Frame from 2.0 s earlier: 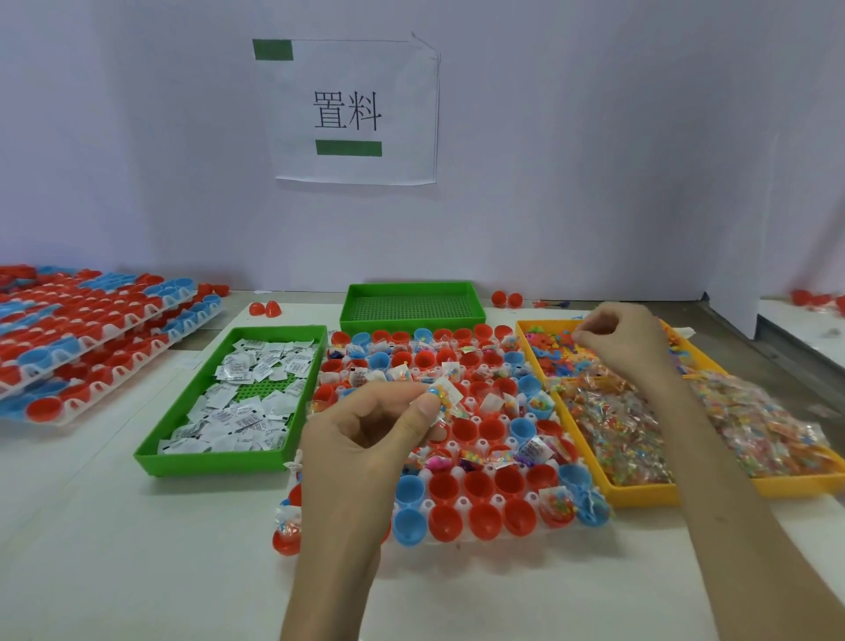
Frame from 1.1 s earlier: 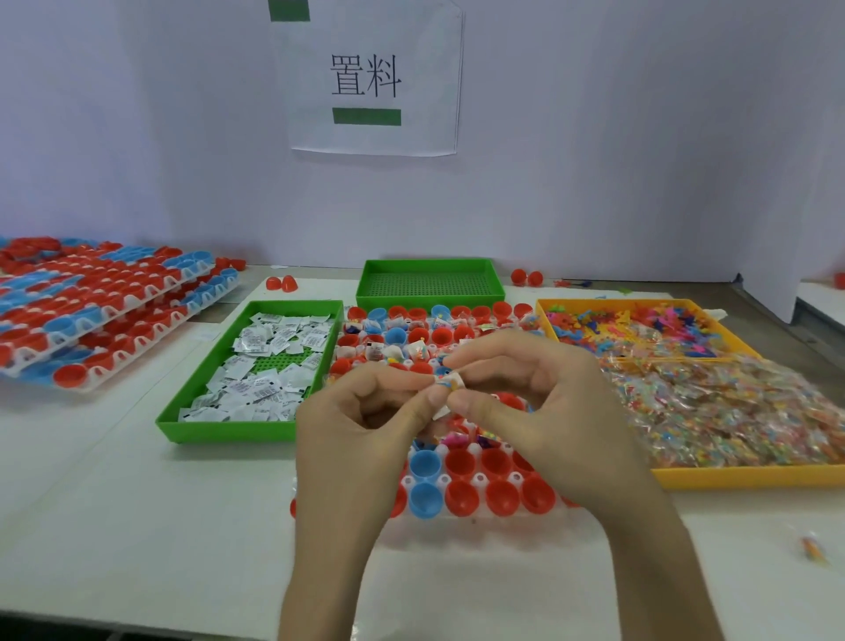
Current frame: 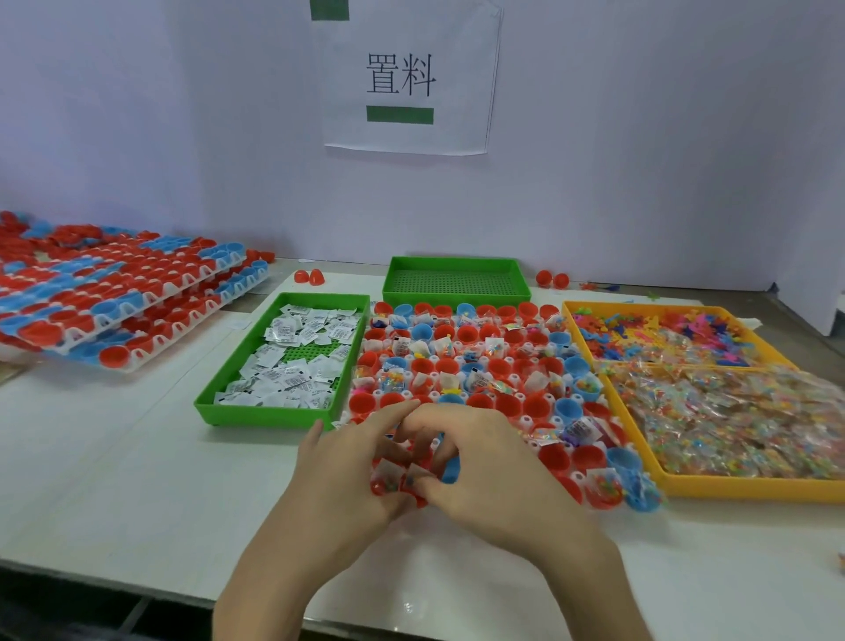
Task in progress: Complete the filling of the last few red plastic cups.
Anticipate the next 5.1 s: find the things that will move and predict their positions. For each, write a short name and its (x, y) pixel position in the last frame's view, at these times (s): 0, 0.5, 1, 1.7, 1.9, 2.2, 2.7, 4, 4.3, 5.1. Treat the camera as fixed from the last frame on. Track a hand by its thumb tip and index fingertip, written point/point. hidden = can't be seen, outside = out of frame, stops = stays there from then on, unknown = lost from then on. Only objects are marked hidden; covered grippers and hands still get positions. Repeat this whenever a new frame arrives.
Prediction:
white sachet: hidden hidden hidden hidden hidden (305, 330) (429, 309) (495, 384) (519, 397) (503, 397)
clear candy bag: hidden hidden hidden hidden (676, 363) (683, 351) (610, 335) (526, 366) (513, 377) (496, 383)
left hand: (425, 487)/(427, 388) (424, 493)/(436, 411) (403, 446)/(405, 376) (321, 342)/(313, 345) (311, 334)/(305, 334) (308, 323)/(302, 324) (409, 305)/(419, 335) (501, 389)/(505, 385) (515, 391)/(517, 393) (506, 390)/(488, 359)
right hand: (414, 476)/(389, 444) (407, 478)/(385, 442) (500, 397)/(494, 388) (677, 386)/(683, 386) (693, 378)/(686, 368) (703, 362)/(701, 342) (624, 331)/(626, 319) (526, 385)/(520, 356) (531, 388)/(506, 353) (506, 385)/(491, 365)

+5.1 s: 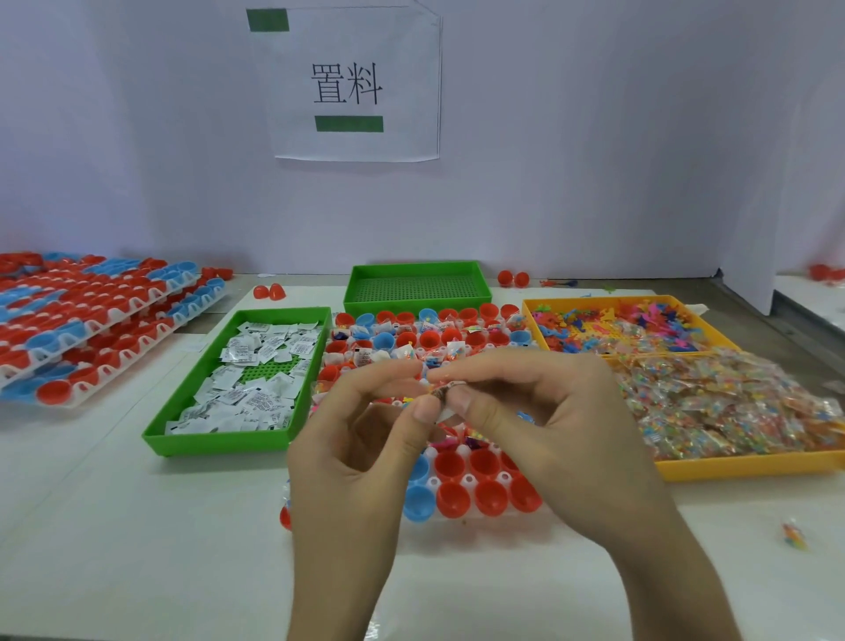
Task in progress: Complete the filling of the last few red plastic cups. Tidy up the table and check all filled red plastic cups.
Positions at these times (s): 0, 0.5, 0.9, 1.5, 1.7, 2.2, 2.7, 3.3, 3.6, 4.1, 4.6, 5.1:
white sachet: (444, 407) (441, 414) (440, 417) (414, 402) (428, 401) (416, 397) (409, 447) (402, 459) (416, 436) (424, 482) (413, 494) (410, 490)
small red toy: hidden hidden hidden hidden (547, 289) (424, 419) (417, 429) (417, 431) (422, 415) hidden hidden hidden
left hand: (443, 401)/(426, 371) (455, 427)/(438, 385) (428, 426)/(428, 397) (399, 413)/(397, 382) (417, 407)/(417, 383) (424, 410)/(408, 395) (414, 449)/(418, 432) (409, 466)/(411, 448) (414, 419)/(415, 394) (428, 508)/(425, 408) (424, 500)/(419, 407) (427, 499)/(421, 414)
right hand: (449, 395)/(430, 376) (445, 419)/(436, 378) (571, 308)/(558, 306) (559, 323)/(558, 323) (548, 286)/(545, 285) (429, 420)/(418, 401) (417, 449)/(415, 414) (409, 461)/(402, 410) (416, 431)/(408, 403) (424, 483)/(404, 477) (414, 500)/(389, 486) (410, 501)/(392, 485)

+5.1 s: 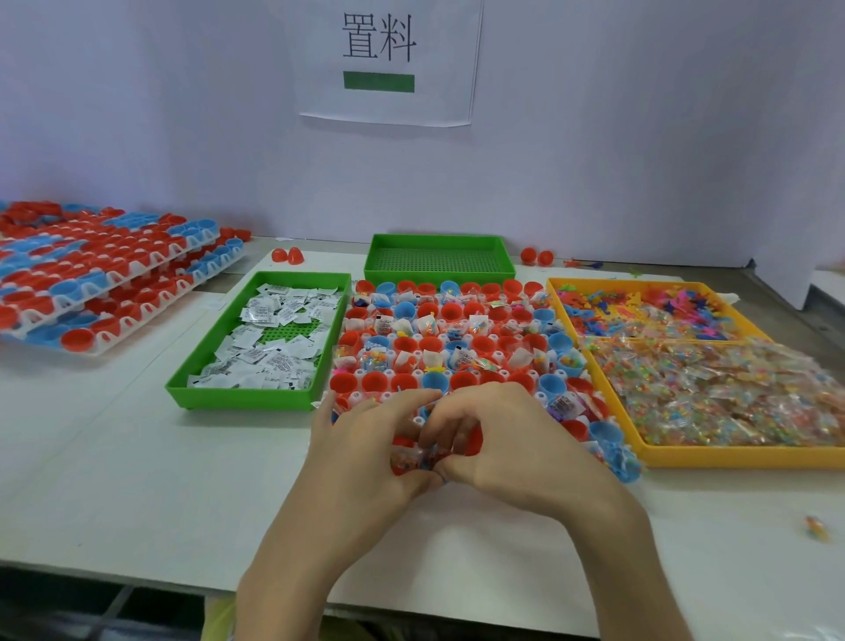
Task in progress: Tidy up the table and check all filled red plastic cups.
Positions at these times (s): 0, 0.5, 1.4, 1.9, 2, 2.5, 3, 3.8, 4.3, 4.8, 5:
white sachet: hidden hidden hidden (288, 323) (286, 317) (479, 302) (496, 338) (475, 328) (501, 341) (498, 369) (499, 402)
clear candy bag: hidden hidden (653, 358) (589, 340) (570, 346) (509, 325) (507, 338) (469, 331) (500, 354) (500, 381) (499, 402)
small red toy: hidden hidden hidden hidden hidden hidden hidden (600, 298) (521, 313) (522, 361) hidden
left hand: (449, 467)/(448, 383) (405, 408)/(414, 364) (310, 349)/(310, 333) (293, 323)/(302, 319) (289, 315)/(294, 309) (460, 297)/(469, 289) (507, 349)/(511, 330) (477, 343)/(475, 333) (505, 368)/(498, 330) (505, 389)/(492, 352) (491, 438)/(505, 367)
right hand: (432, 467)/(415, 450) (510, 393)/(502, 384) (668, 355)/(665, 353) (603, 335)/(600, 328) (582, 339)/(577, 334) (530, 320)/(516, 307) (516, 320)/(518, 309) (606, 294)/(607, 297) (532, 313)/(526, 306) (499, 381)/(493, 363) (499, 389)/(493, 387)

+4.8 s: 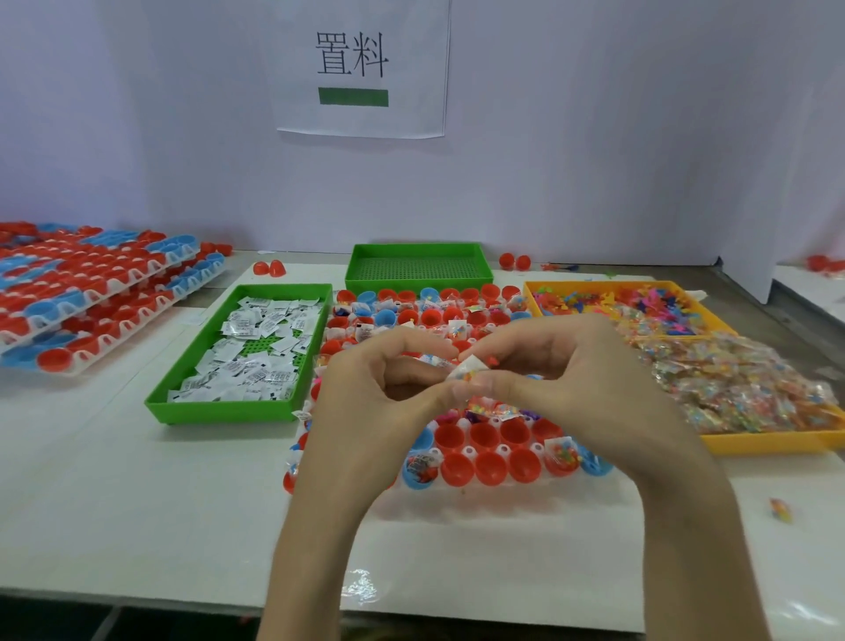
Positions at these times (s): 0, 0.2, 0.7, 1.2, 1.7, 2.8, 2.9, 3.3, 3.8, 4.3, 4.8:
white sachet: (469, 370) (472, 402) (461, 447) (454, 454) (453, 459) (455, 457) stops
clear candy bag: (469, 381) (471, 402) hidden hidden hidden hidden hidden hidden hidden hidden hidden
left hand: (475, 389)/(461, 354) (466, 438)/(477, 368) (463, 465)/(468, 383) (460, 460)/(466, 393) (464, 461)/(464, 407) (464, 462)/(461, 413) (466, 461)/(461, 415) (441, 420)/(449, 376) (291, 359)/(301, 342) (282, 352)/(286, 338) (270, 327)/(275, 319)
right hand: (467, 380)/(461, 364) (470, 390)/(464, 387) (459, 443)/(454, 437) (454, 447)/(439, 446) (457, 451)/(437, 442) (457, 457)/(439, 445) (454, 461)/(436, 443) (466, 395)/(468, 403) (592, 352)/(593, 348) (616, 370)/(612, 362) (647, 343)/(652, 335)

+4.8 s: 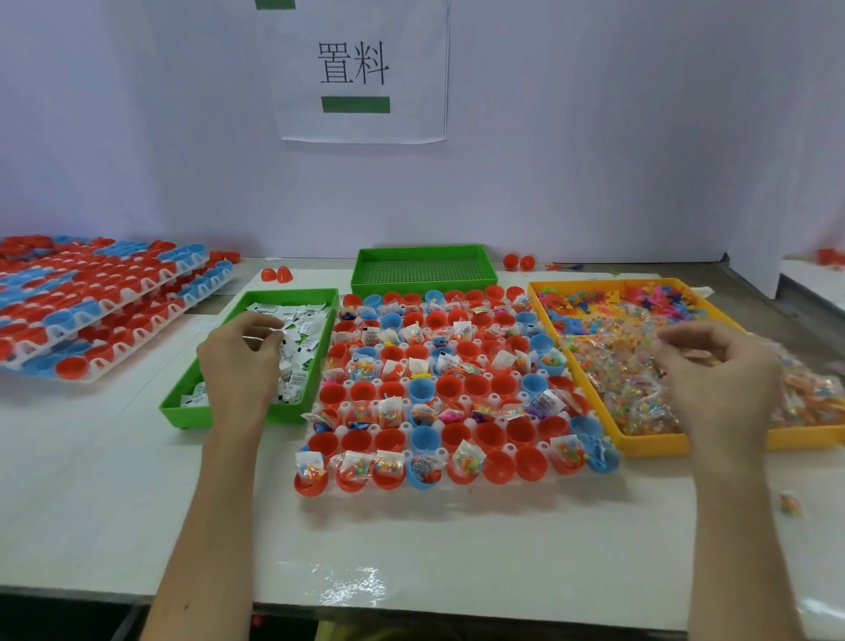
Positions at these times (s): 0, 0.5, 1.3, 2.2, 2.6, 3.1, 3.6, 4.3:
white sachet: (276, 332) (281, 334) (447, 329) (436, 347) (428, 345) (426, 344) (450, 334) (465, 354)
clear candy bag: (644, 338) (650, 337) (507, 326) (445, 354) (440, 352) (436, 351) (458, 343) (468, 370)
small blue toy: hidden hidden hidden hidden hidden (552, 222) (505, 318) (473, 345)
left hand: (278, 332)/(282, 324) (277, 342)/(290, 325) (433, 314)/(443, 295) (443, 354)/(436, 323) (436, 356)/(433, 332) (434, 354)/(422, 325) (454, 353)/(444, 337) (465, 371)/(455, 355)
right hand: (650, 340)/(655, 332) (667, 337)/(663, 324) (522, 315)/(535, 301) (564, 285)/(559, 278) (565, 318)/(565, 322) (559, 210)/(560, 206) (519, 313)/(515, 293) (472, 376)/(463, 336)

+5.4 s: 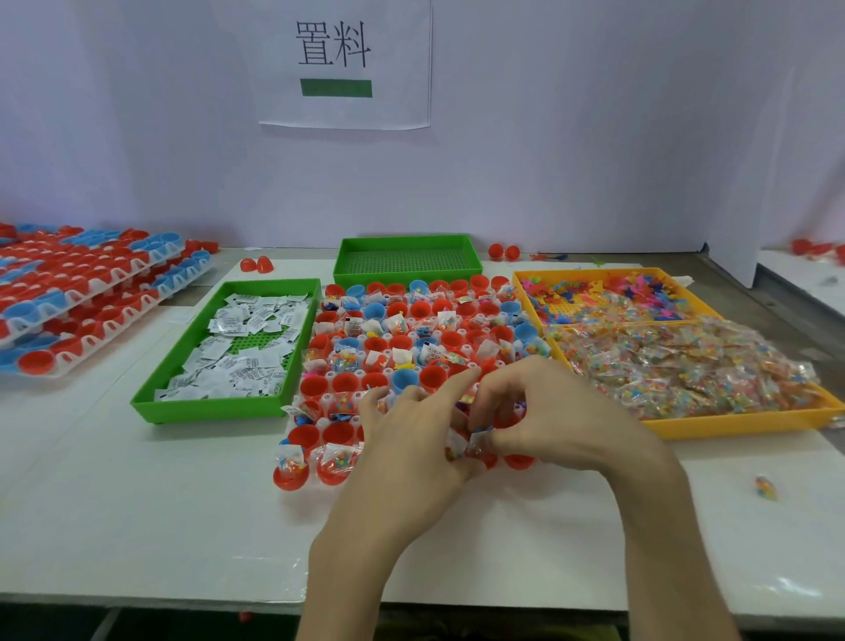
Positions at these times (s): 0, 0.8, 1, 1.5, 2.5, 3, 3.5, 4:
white sachet: hidden hidden hidden hidden (438, 305) (495, 323) (503, 343) (477, 335)
clear candy bag: hidden hidden hidden hidden (617, 328) (503, 331) (506, 347) (477, 338)
left hand: (489, 443)/(480, 351) (480, 411)/(478, 350) (399, 356)/(414, 328) (280, 355)/(283, 352) (415, 314)/(426, 290) (480, 321)/(484, 313) (495, 340)/(498, 333) (467, 327)/(467, 321)
right hand: (479, 443)/(471, 433) (561, 345)/(555, 328) (585, 372)/(573, 345) (610, 338)/(601, 331) (616, 341)/(622, 313) (503, 343)/(519, 328) (580, 301)/(587, 271) (536, 312)/(536, 304)

